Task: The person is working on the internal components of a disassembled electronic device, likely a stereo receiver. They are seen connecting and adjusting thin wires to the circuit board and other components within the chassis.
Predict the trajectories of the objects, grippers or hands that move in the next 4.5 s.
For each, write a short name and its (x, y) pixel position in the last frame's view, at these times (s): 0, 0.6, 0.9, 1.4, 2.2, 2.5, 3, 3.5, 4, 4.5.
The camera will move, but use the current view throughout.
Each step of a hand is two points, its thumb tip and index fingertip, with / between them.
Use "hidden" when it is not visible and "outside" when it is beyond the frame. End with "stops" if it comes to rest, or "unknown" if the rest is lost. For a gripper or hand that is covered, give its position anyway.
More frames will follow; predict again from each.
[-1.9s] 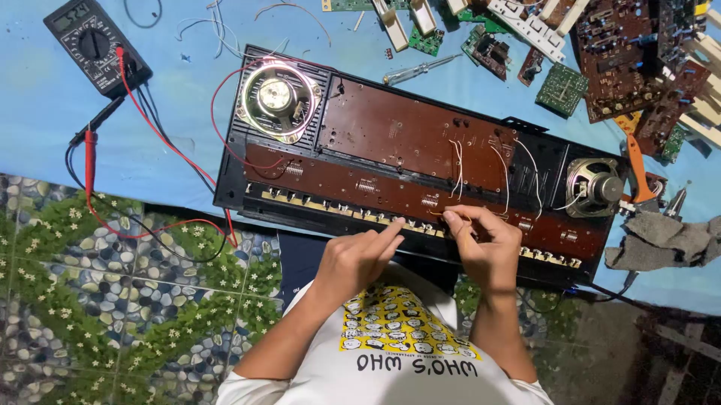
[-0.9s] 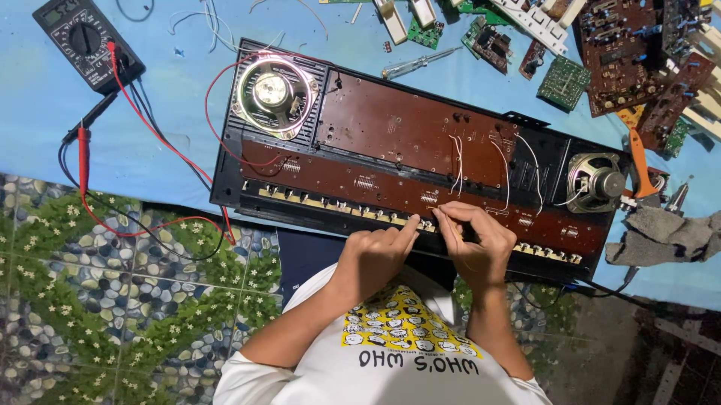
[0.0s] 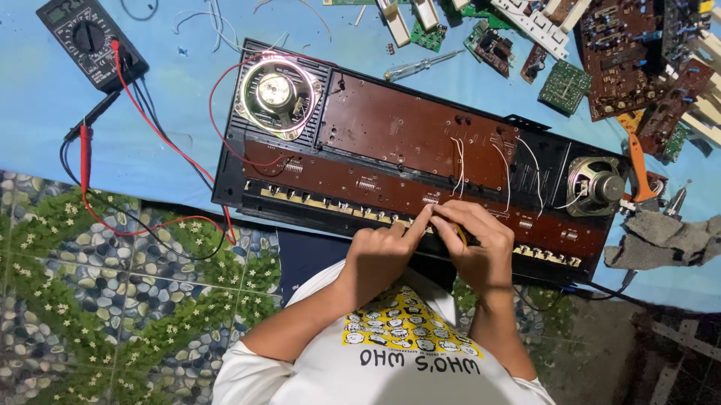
thin orange wire: (460, 233) (447, 189) (449, 182) (450, 178) (451, 174) (452, 174) (453, 178) (451, 181) stops
left hand: (418, 229)/(431, 206) (427, 233)/(429, 199) (430, 236)/(431, 202) (432, 233)/(432, 203) stops
right hand: (435, 215)/(434, 208) (455, 184)/(451, 181) (452, 161)/(452, 160) (451, 147)/(451, 141) (456, 141)/(452, 138) (453, 137)/(451, 137) (452, 140)/(455, 140) (452, 139)/(454, 139) (447, 139)/(449, 139) (446, 135)/(447, 135)

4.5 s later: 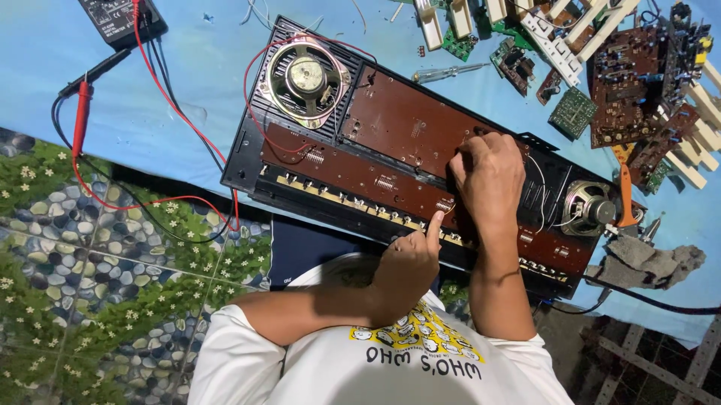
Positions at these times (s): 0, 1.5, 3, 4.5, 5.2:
thin orange wire: (457, 198) (455, 189) hidden (473, 197) (473, 197)
thin orange wire: hidden hidden hidden (495, 205) (510, 196)
left hand: (439, 243)/(444, 212) (435, 247)/(439, 214) (326, 233)/(321, 231) (382, 270)/(389, 256) (423, 246)/(432, 238)
right hand: (462, 152)/(465, 152) (459, 147)/(461, 145) (364, 8)/outside (506, 190)/(521, 182) (486, 217)/(491, 207)

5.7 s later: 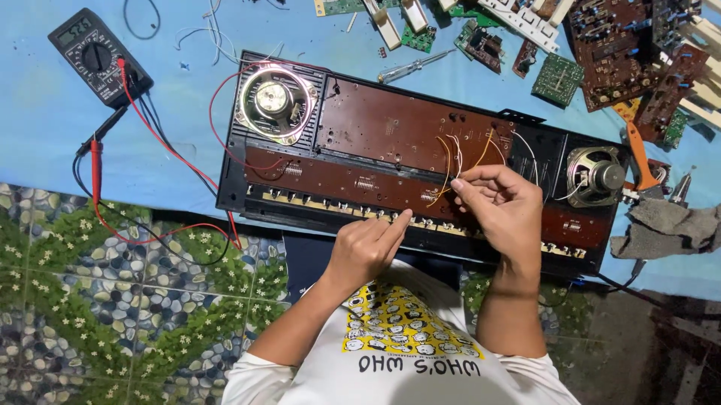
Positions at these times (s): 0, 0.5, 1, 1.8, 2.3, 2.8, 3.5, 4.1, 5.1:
thin orange wire: (479, 161) (466, 161) (464, 159) (464, 162) (458, 157) (436, 158) (434, 158) (437, 160) (441, 168)
left hand: (399, 220)/(409, 212) (403, 217)/(412, 203) (407, 215)/(412, 196) (412, 213)/(416, 188) (405, 213)/(418, 190) (395, 212)/(417, 188) stops
right hand: (460, 186)/(466, 176) (447, 188)/(453, 179) (442, 186)/(450, 177) (443, 185)/(452, 178) (437, 180)/(444, 173) (437, 156)/(432, 148) (428, 148)/(424, 144) (431, 151)/(430, 149) (440, 160)/(435, 159)

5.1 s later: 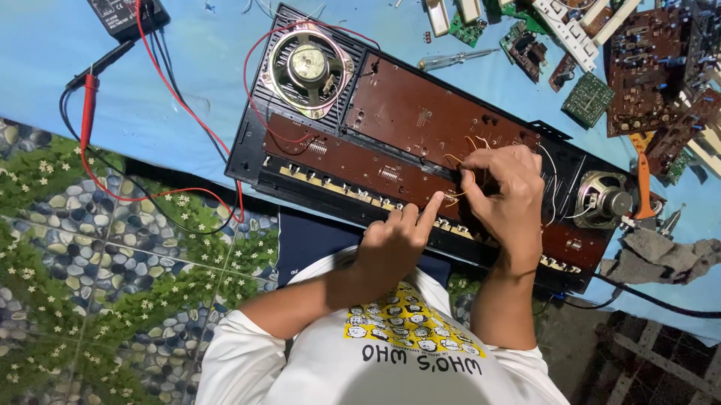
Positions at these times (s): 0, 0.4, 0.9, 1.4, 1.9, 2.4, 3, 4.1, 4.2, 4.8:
right hand: (468, 169)/(466, 168) (472, 152)/(468, 153) (472, 155)/(469, 157) (472, 155)/(469, 158) (468, 153)/(462, 146) (466, 142)/(462, 137) (465, 138)/(465, 139) stops

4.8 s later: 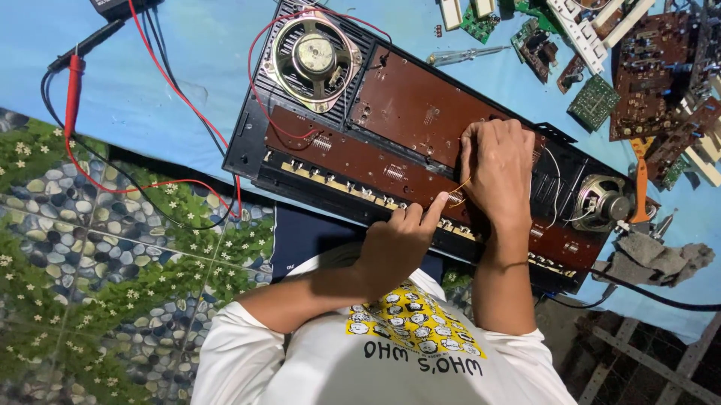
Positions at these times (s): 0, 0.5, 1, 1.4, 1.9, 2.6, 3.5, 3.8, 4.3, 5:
thin orange wire: (466, 181) (466, 181) (467, 178) (466, 176) (467, 174) (462, 175) (519, 168) stops
left hand: (422, 222)/(446, 194) (421, 220)/(444, 192) (421, 215)/(443, 191) (419, 211)/(444, 189) (419, 213)/(445, 191) (408, 221)/(437, 185) (388, 268)/(404, 257) (339, 228)/(332, 222) (320, 206)/(315, 201) (326, 193)/(314, 199)
right hand: (468, 136)/(469, 142) (468, 135)/(468, 141) (467, 135)/(469, 140) (465, 137)/(466, 140) (463, 142)/(465, 141) (463, 138)/(468, 136) (508, 181)/(548, 121) (576, 202)/(622, 159) (608, 249)/(649, 223) (520, 247)/(528, 231)

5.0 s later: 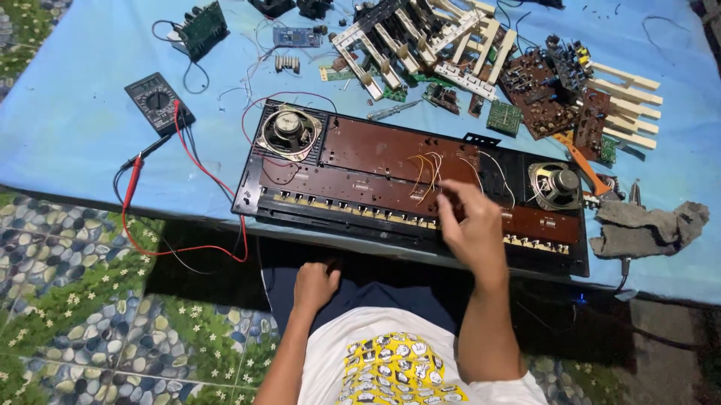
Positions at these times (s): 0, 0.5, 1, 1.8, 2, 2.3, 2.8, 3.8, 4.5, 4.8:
thin orange wire: (433, 171) (433, 171) (429, 168) (428, 159) (427, 158) (427, 156) (425, 158) stops
left hand: (334, 272)/(326, 280) (334, 274)/(325, 279) (326, 270)/(318, 282) (324, 262)/(318, 273) (322, 261)/(318, 272) (321, 257)/(317, 270) (317, 259)/(315, 272) (317, 253)/(314, 265) stops
right hand: (442, 200)/(439, 187) (416, 211)/(415, 197) (429, 201)/(423, 186) (419, 180)/(424, 174) (413, 183)/(420, 176) (417, 185)/(420, 179) (421, 186)/(421, 185) (418, 188)/(416, 187) (413, 195)/(415, 192) (413, 196)/(416, 190)

